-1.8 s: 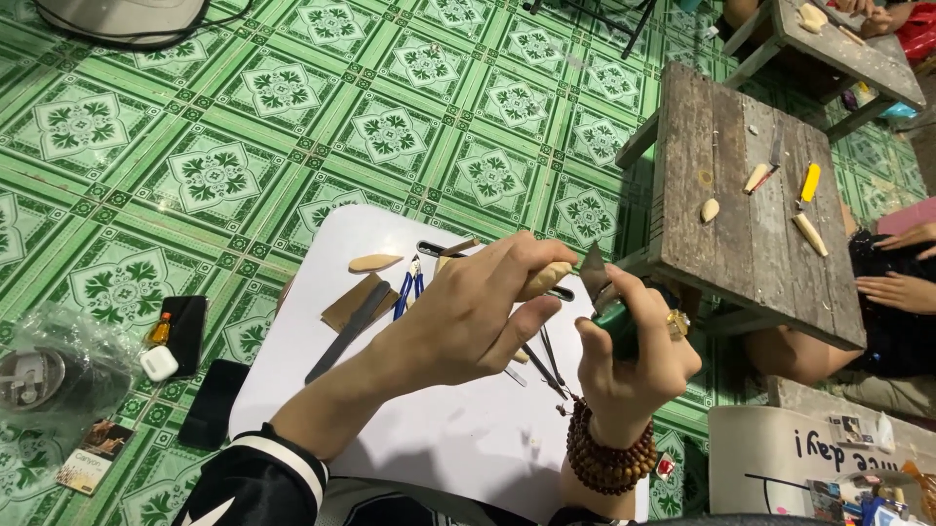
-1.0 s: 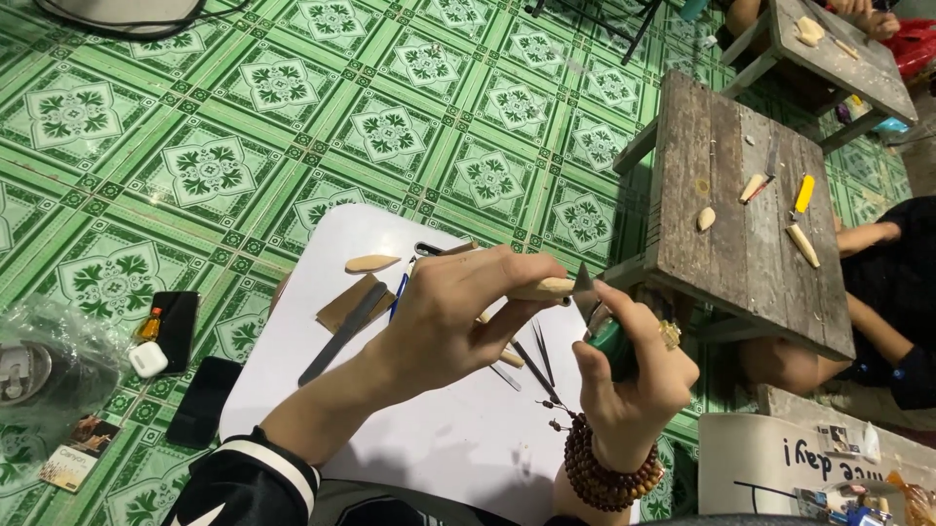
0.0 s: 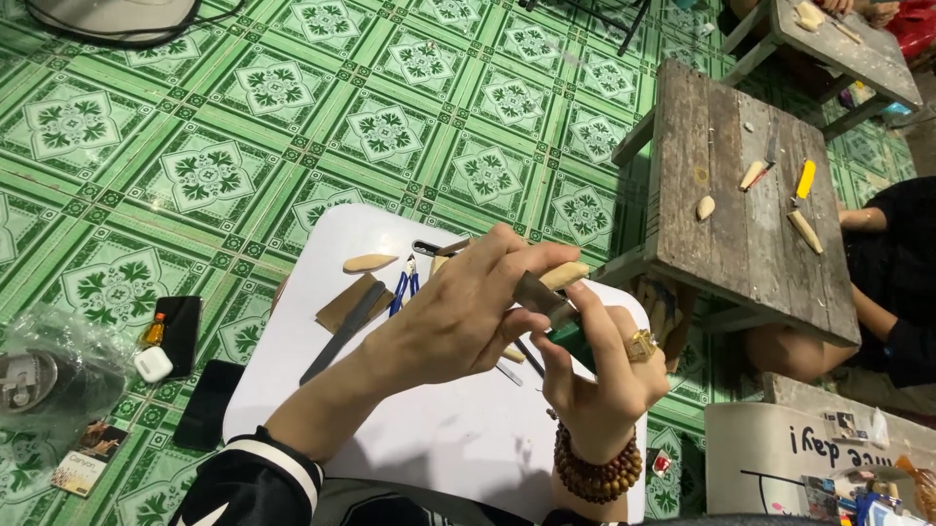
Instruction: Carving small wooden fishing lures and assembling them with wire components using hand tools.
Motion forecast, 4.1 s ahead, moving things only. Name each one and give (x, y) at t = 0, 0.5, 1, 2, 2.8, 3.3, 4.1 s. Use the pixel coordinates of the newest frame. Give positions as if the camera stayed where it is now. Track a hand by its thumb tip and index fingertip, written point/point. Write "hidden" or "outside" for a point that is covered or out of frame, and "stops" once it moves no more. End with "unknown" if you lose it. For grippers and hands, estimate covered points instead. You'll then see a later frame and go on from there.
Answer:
green-handled knife: (565, 324) (560, 320) (563, 316) (586, 323) (560, 328) (578, 312) (556, 317)
small carved wooden lure: (562, 276) (557, 270) (556, 264) (516, 277) (527, 289) (514, 298) (543, 282)
left hand: (549, 319)/(566, 250) (551, 316)/(565, 249) (560, 315)/(567, 244) (535, 298)/(529, 257) (543, 335)/(543, 282) (557, 318)/(527, 292) (549, 325)/(557, 277)
right hand: (539, 318)/(573, 286) (532, 315)/(565, 284) (535, 312)/(569, 279) (550, 339)/(582, 285) (528, 334)/(557, 286) (559, 312)/(598, 273) (529, 327)/(564, 282)

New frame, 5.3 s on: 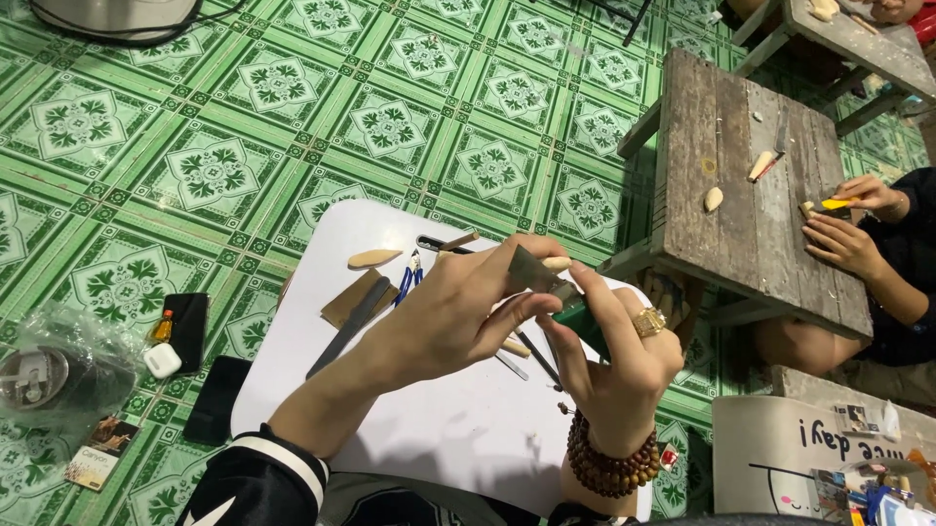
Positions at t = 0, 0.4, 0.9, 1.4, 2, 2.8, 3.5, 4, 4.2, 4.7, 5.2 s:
green-handled knife: (570, 305) (656, 296) (762, 298) (737, 311) (471, 336) (484, 373) stops
small carved wooden lure: (553, 264) (510, 261) (523, 355) (539, 468) (429, 373) (443, 357) (443, 346) stops
red lighter: hidden hidden hidden hidden hidden hidden (715, 468) (509, 367) (488, 370) (488, 389) (524, 384)
left hand: (552, 303)/(563, 252) (531, 275)/(524, 267) (513, 511)/(498, 514) (540, 448)/(546, 435) (421, 382)/(432, 366) (441, 363)/(443, 352) (428, 376)/(433, 354) (514, 375)/(523, 351) (495, 374)/(504, 354) (482, 350)/(497, 345) (474, 378)/(458, 380)
right hand: (542, 309)/(576, 268) (622, 282)/(659, 248) (769, 293)/(777, 248) (743, 292)/(757, 255) (477, 344)/(495, 347) outside (707, 468)/(716, 464) (510, 384)/(513, 368) (482, 392)/(490, 374) (499, 370)/(481, 397) (514, 375)/(508, 379)

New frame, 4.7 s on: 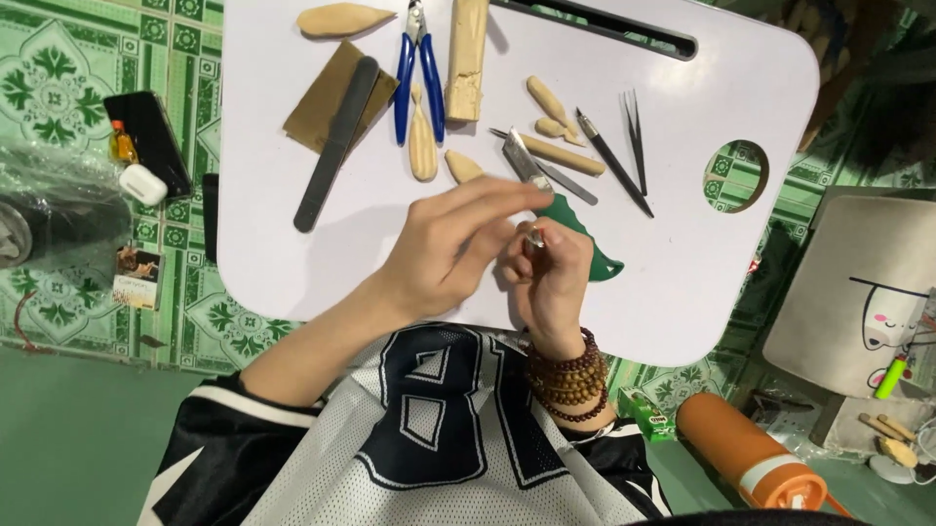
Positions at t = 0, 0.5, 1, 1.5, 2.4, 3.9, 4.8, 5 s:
green-handled knife: (557, 209) (557, 209) (550, 199) (552, 187) (544, 199) (474, 160) (457, 148) (457, 148)
red lighter: (534, 244) (594, 229) (552, 244) (607, 183) (606, 189) (582, 230) (535, 192) (513, 204)
left hand: (516, 220)/(548, 199) (516, 217)/(494, 214) (536, 212)/(555, 187) (523, 197)/(562, 158) (520, 205)/(554, 166) (468, 176)/(466, 145) (518, 192)/(531, 167) (499, 208)/(507, 181)
right hand: (553, 218)/(524, 251) (580, 219)/(570, 218) (536, 249)/(530, 241) (640, 159)/(581, 192) (628, 166)/(585, 202) (606, 213)/(549, 245) (530, 200)/(523, 170) (508, 215)/(500, 189)

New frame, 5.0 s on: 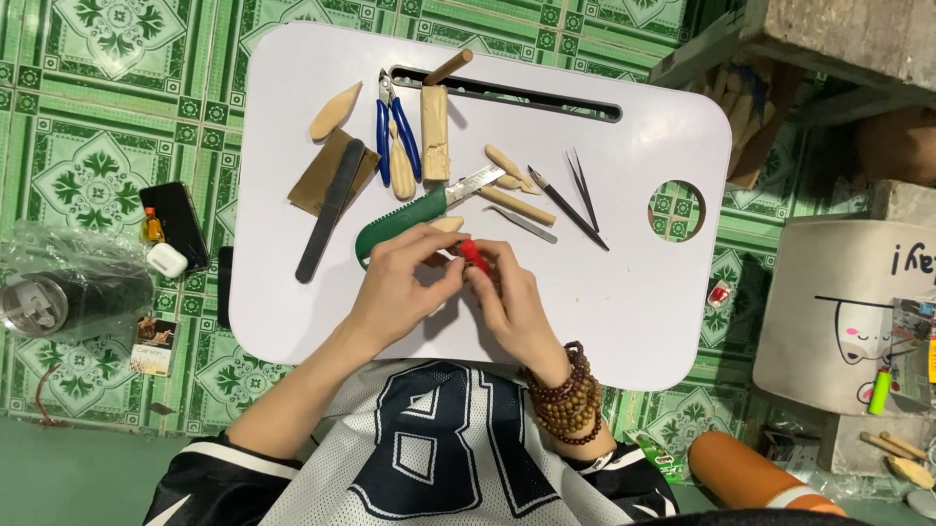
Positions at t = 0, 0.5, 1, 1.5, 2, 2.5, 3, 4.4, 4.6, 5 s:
red lighter: (474, 257) (468, 260) (483, 259) (457, 265) (462, 266) (471, 265) (473, 265) (468, 269) (468, 269) (439, 256)
black straight tweezers: (582, 190) (582, 190) (582, 190) (576, 188) (517, 271) (518, 279) (516, 293) (505, 278) (505, 289) (539, 299)
left hand: (462, 260)/(467, 239) (455, 262)/(462, 236) (473, 263)/(476, 241) (458, 269)/(476, 237) (472, 275)/(487, 240) (490, 273)/(495, 239) (490, 273)/(494, 235) (486, 270)/(487, 252) (483, 271)/(485, 259) (459, 261)/(464, 268)
right hand: (470, 266)/(462, 245) (468, 271)/(461, 243) (477, 272)/(486, 240) (588, 201)/(595, 196) (552, 285)/(542, 270) (537, 290)/(535, 278) (516, 296)/(518, 290) (517, 289)/(511, 287) (508, 291)/(513, 283) (540, 301)/(541, 294)

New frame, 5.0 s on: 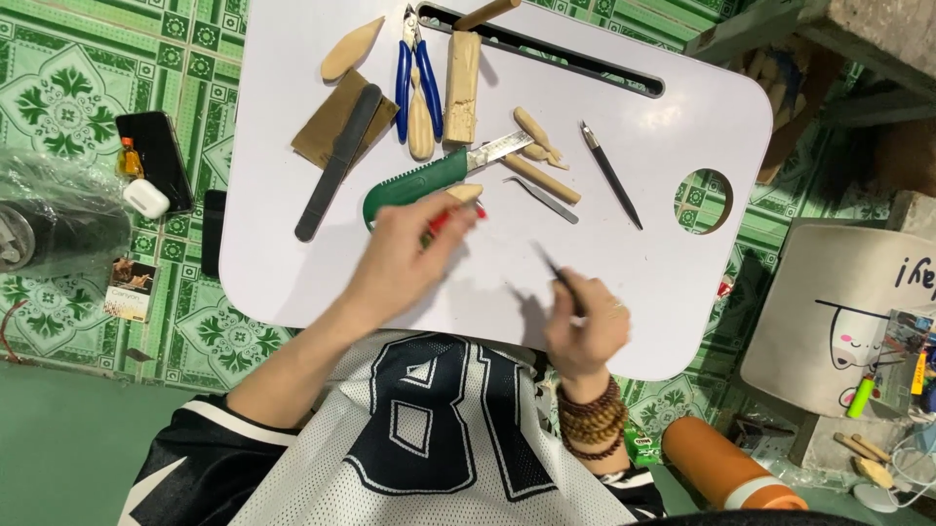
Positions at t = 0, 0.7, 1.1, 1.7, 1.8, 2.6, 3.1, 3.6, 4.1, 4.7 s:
red lighter: (452, 221) (499, 238) (498, 242) (502, 246) (501, 247) (499, 255) (500, 256) (491, 249) (496, 247) (492, 241)
black straight tweezers: (560, 279) (549, 285) (544, 293) (546, 290) (546, 290) (541, 287) (540, 286) (542, 289) (540, 282) (533, 276)
left hand: (475, 228)/(478, 236) (487, 251)/(513, 214) (502, 256)/(524, 220) (496, 253)/(530, 229) (504, 260)/(533, 225) (514, 271)/(528, 240) (513, 270)/(532, 247) (513, 266)/(528, 234) (516, 262)/(529, 239) (502, 252)/(523, 224)
right hand: (555, 278)/(555, 271) (552, 295)/(547, 284) (544, 298)/(543, 284) (549, 298)/(543, 286) (550, 297)/(544, 284) (541, 291)/(537, 278) (537, 290)/(537, 277) (534, 290)/(538, 276) (532, 286)/(538, 269) (518, 276)/(521, 259)

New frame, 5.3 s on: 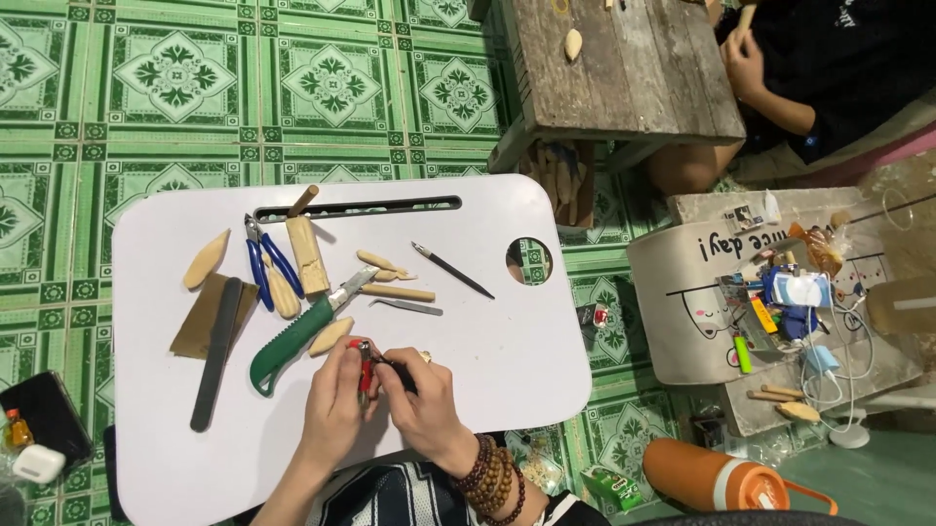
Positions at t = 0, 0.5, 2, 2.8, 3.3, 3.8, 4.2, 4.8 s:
red lighter: (361, 365) (361, 361) (389, 375) (389, 359) (389, 354) (404, 351) (413, 340) (428, 336)
black straight tweezers: (393, 367) (391, 369) hidden (419, 371) (420, 366) (442, 358) (448, 342) (460, 339)
small red lighter button: hidden hidden hidden hidden hidden (371, 313) (377, 332) (377, 332)
left hand: (353, 350)/(383, 357) (352, 347)/(375, 352) (374, 391)/(376, 364) (362, 372)/(359, 353) (364, 364)/(360, 342) (375, 356)/(371, 335) (358, 347)/(362, 339) (366, 351)/(358, 338)
right hand: (381, 371)/(379, 364) (377, 371)/(375, 366) (393, 384)/(399, 359) (383, 375)/(377, 346) (387, 366)/(383, 341) (397, 361)/(398, 339) (410, 352)/(413, 332) (421, 347)/(428, 329)

